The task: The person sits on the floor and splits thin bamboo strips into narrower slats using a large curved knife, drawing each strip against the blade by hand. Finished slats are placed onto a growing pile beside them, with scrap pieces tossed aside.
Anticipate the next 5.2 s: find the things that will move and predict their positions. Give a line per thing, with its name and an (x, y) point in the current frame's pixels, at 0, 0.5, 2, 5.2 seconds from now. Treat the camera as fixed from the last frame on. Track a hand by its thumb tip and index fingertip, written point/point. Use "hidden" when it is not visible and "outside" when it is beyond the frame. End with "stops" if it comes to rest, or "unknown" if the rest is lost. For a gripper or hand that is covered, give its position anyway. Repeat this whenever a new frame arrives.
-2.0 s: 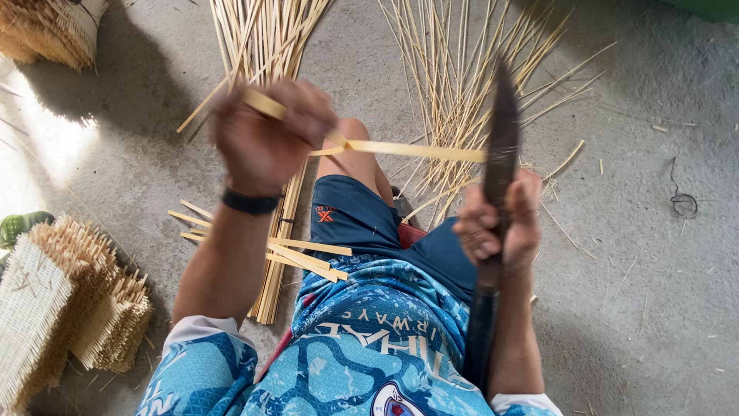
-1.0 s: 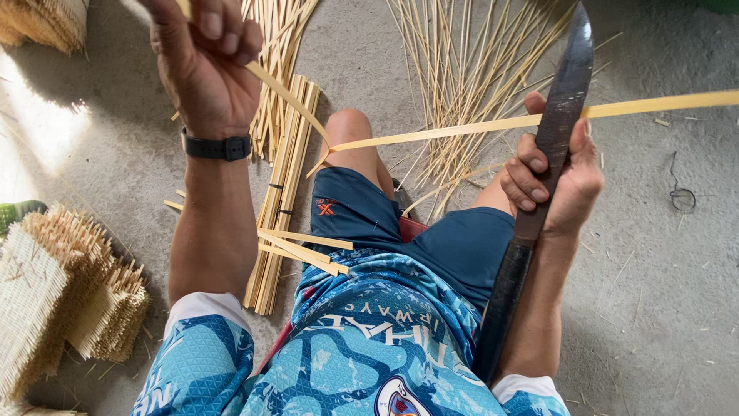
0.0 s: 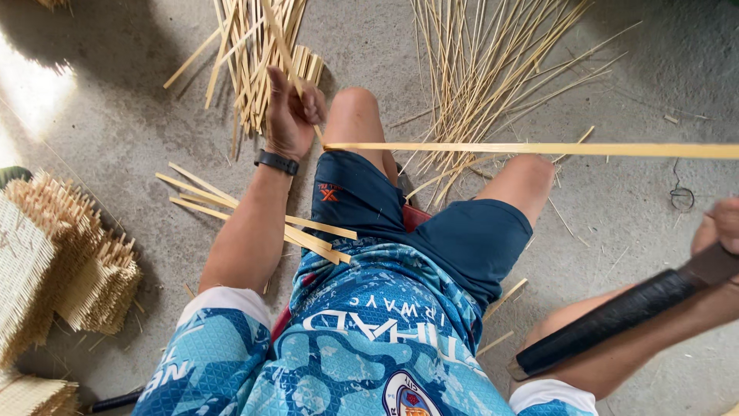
large curved knife with black handle: hidden hidden (483, 198) (452, 240)
thin bamboo strip: (286, 220) (286, 220) (428, 79) hidden
left hand: (272, 71)/(307, 109) (297, 94)/(306, 92) (433, 119)/(451, 104) unknown

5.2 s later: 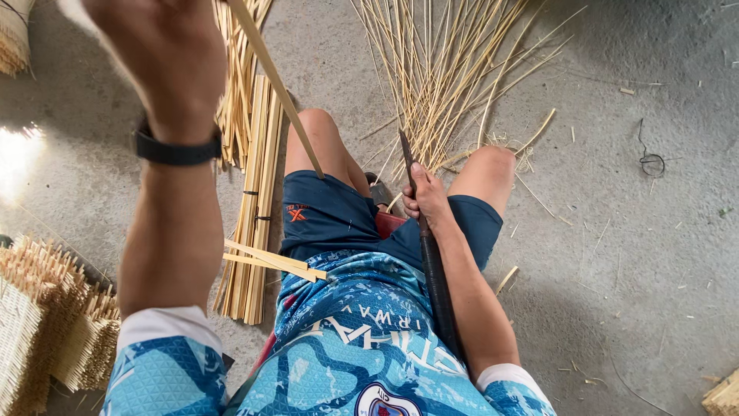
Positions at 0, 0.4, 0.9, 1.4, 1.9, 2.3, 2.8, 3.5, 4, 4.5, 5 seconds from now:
large curved knife with black handle: (426, 237) (428, 244) (427, 235) (429, 237) (430, 232) (430, 230) (428, 233) (408, 215) (411, 203) (423, 196) (418, 197)
thin bamboo strip: hidden (308, 63) (279, 57) (259, 67) hidden hidden hidden hidden hidden hidden hidden
thin bamboo strip: (248, 250) (248, 250) (248, 250) (248, 250) (248, 250) (222, 238) (233, 210) (247, 183) (303, 109) (348, 112) (358, 118)
thin bamboo strip: (242, 250) (242, 250) (242, 250) (242, 250) (242, 250) (224, 240) (236, 222) (245, 189) (260, 199) stops
thin bamboo strip: (240, 259) (240, 259) (240, 259) (240, 259) (240, 259) (240, 259) (252, 225) (257, 233) stops
right hand: (412, 159)/(407, 175) (413, 168)/(399, 175) (411, 167)/(397, 173) (410, 166)/(397, 173) (410, 167)/(399, 173) (410, 167)/(400, 173) (408, 167)/(397, 173) (393, 163)/(373, 149) (421, 171)/(388, 131) (434, 169)/(400, 131) (417, 176)/(404, 125)

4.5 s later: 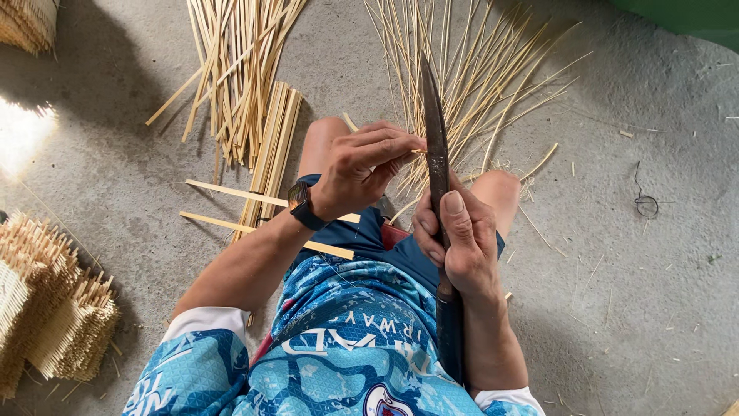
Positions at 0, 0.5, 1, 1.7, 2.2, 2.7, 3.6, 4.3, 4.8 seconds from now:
large curved knife with black handle: (441, 220) (436, 220) (440, 224) (444, 219) (450, 227) (450, 227) (439, 242) (479, 245) (462, 251)
thin bamboo strip: (381, 135) (393, 143) (397, 156) (436, 130) (459, 122) (452, 123) (439, 128) (316, 100) hidden
left hand: (412, 157)/(423, 143) (413, 164)/(420, 149) (413, 173)/(420, 157) (408, 149)/(413, 141) (411, 156)/(413, 152) (409, 168)/(410, 163) (390, 176)/(389, 174) (314, 161)/(322, 155) (333, 231)/(345, 209)
right hand: (455, 196)/(425, 157) (439, 201)/(428, 151) (434, 196)/(439, 158) (446, 168)/(432, 138) (453, 168)/(431, 174) (453, 164)/(430, 186) (431, 160)/(420, 165) (485, 155)/(473, 167) (462, 172)/(440, 172)

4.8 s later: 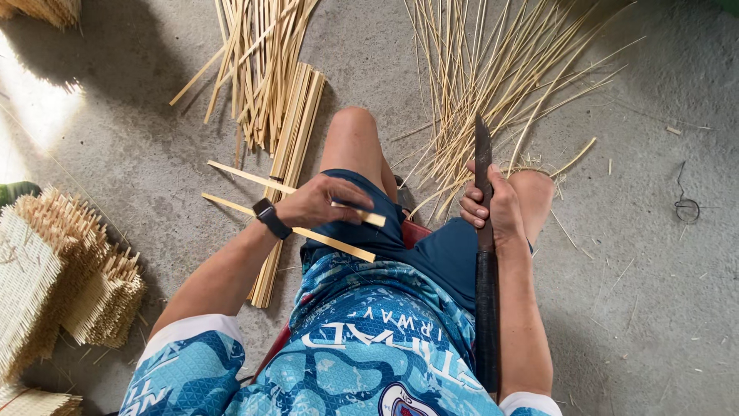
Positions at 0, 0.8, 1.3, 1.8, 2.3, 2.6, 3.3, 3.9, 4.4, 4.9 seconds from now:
large curved knife with black handle: (486, 248) (476, 231) (471, 234) (476, 245) (483, 236) (479, 235) (455, 250) (445, 248) (440, 259) (447, 258)
thin bamboo strip: (294, 192) (442, 131) (442, 139) (434, 150) (442, 144) (442, 141) (493, 125) (434, 75) (380, 40) (352, 21)
left hand: (355, 222)/(368, 200) (448, 149)/(461, 128) (448, 156)/(456, 137) (448, 163)/(458, 149) (441, 151)/(445, 139) (440, 147)/(443, 136) (488, 78)/(490, 62) (426, 66)/(421, 69) unknown
right hand: (492, 166)/(468, 165) (486, 193)/(468, 139) (474, 195)/(467, 144) (481, 191)/(472, 164) (502, 188)/(467, 148) (493, 196)/(465, 149) (445, 173)/(443, 139) (429, 170)/(424, 141) (422, 183)/(419, 165) (435, 180)/(430, 195)

